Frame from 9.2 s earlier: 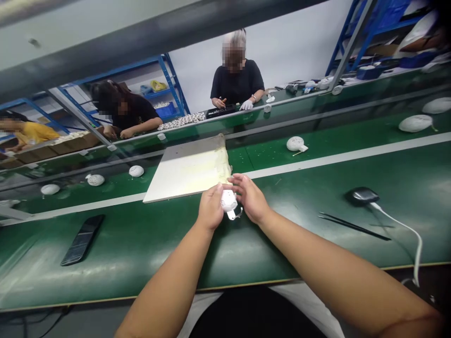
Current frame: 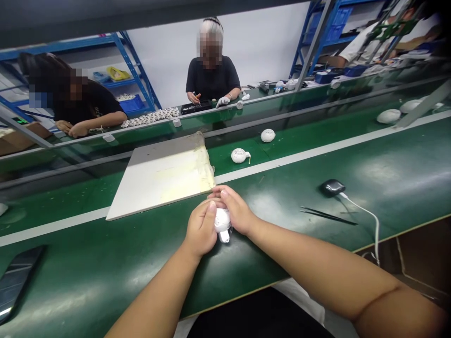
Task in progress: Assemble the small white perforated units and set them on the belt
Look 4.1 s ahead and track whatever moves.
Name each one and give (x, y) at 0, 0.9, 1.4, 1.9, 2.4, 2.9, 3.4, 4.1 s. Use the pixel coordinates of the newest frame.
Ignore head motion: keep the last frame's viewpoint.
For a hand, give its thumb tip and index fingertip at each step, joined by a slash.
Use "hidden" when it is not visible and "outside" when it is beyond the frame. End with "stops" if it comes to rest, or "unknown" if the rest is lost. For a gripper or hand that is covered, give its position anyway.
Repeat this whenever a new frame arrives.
white perforated round unit: (221, 221) (209, 203) (220, 219) (221, 219) (108, 180) (103, 183) stops
white perforated round unit: (239, 155) (239, 155) (239, 155) (239, 155) (239, 155) (225, 157) (220, 194) (225, 218)
left hand: (215, 204)/(229, 208) (198, 201)/(209, 191) (233, 227)/(231, 202) (233, 222)/(230, 201) (107, 167)/(114, 178) (223, 165)/(220, 153) (200, 188)/(207, 186) (213, 198)/(227, 200)
right hand: (221, 191)/(212, 192) (210, 222)/(212, 182) (222, 195)/(214, 184) (224, 189)/(216, 181) (224, 182)/(221, 179) (227, 181)/(223, 179) (211, 205)/(210, 183) (233, 182)/(217, 183)

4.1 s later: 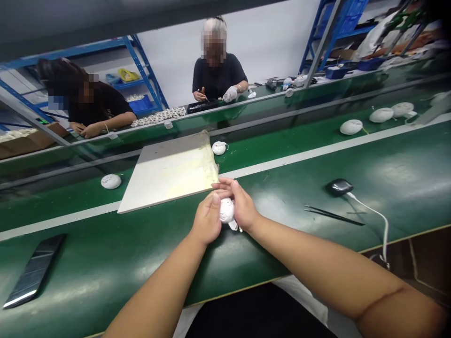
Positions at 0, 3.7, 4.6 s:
white perforated round unit: (226, 210) (7, 200) (7, 200)
white perforated round unit: (219, 147) (182, 197) (202, 217)
left hand: (216, 194)/(231, 197) (176, 183)/(193, 189) (203, 196)/(223, 200)
right hand: (236, 179)/(221, 180) (246, 220)/(234, 164) (218, 182)/(207, 181)

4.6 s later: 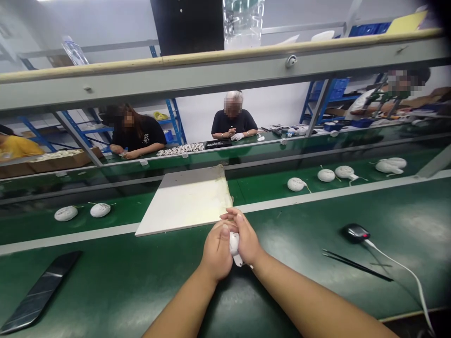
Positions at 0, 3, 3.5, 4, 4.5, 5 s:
white perforated round unit: (234, 243) (96, 223) stops
white perforated round unit: (296, 184) (296, 184) (229, 209) (195, 243) (212, 250) (206, 240)
left hand: (228, 225)/(243, 232) (212, 226)/(215, 226) (206, 223)/(211, 215) (205, 233)/(214, 224) (213, 228)/(227, 236) (206, 222)/(219, 228)

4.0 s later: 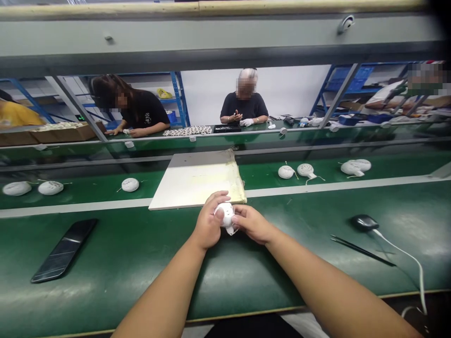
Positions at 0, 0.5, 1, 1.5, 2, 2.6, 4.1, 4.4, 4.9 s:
white perforated round unit: (225, 214) (241, 223) (233, 215) (236, 213) (246, 224) (196, 187) (154, 173) stops
white perforated round unit: (285, 172) (285, 172) (285, 172) (285, 172) (285, 172) (285, 172) (265, 210) (268, 218) (255, 206)
left hand: (225, 209)/(231, 202) (232, 206)/(244, 214) (224, 200)/(234, 207) (237, 216)/(237, 205) (253, 233)/(250, 213) (200, 184)/(196, 185) (232, 198)/(238, 201) (241, 203)/(251, 211) (231, 198)/(238, 203)
right hand: (230, 220)/(226, 216) (246, 199)/(234, 198) (238, 201)/(230, 196) (243, 214)/(241, 191) (243, 203)/(232, 199) (248, 191)/(243, 189) (238, 206)/(230, 208) (253, 196)/(240, 193) (236, 203)/(233, 194)

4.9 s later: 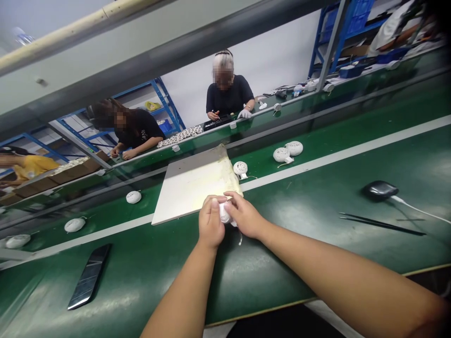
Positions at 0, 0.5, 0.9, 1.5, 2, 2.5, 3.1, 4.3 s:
white perforated round unit: (225, 212) (230, 219) (238, 224) (155, 190) (148, 197) stops
white perforated round unit: (240, 168) (240, 168) (240, 168) (240, 168) (240, 168) (248, 176) (223, 218) (228, 220)
left hand: (216, 201)/(227, 203) (239, 222)/(238, 203) (248, 225)/(246, 207) (152, 188)/(155, 192) (233, 167)/(225, 159) (230, 183)/(223, 171) (218, 200)/(226, 198) (227, 197)/(235, 203)
right hand: (225, 203)/(224, 193) (240, 192)/(235, 181) (230, 199)/(225, 195) (242, 183)/(238, 184) (247, 178)/(240, 185) (241, 181)/(236, 186) (235, 194)/(229, 197) (236, 193)/(230, 197)

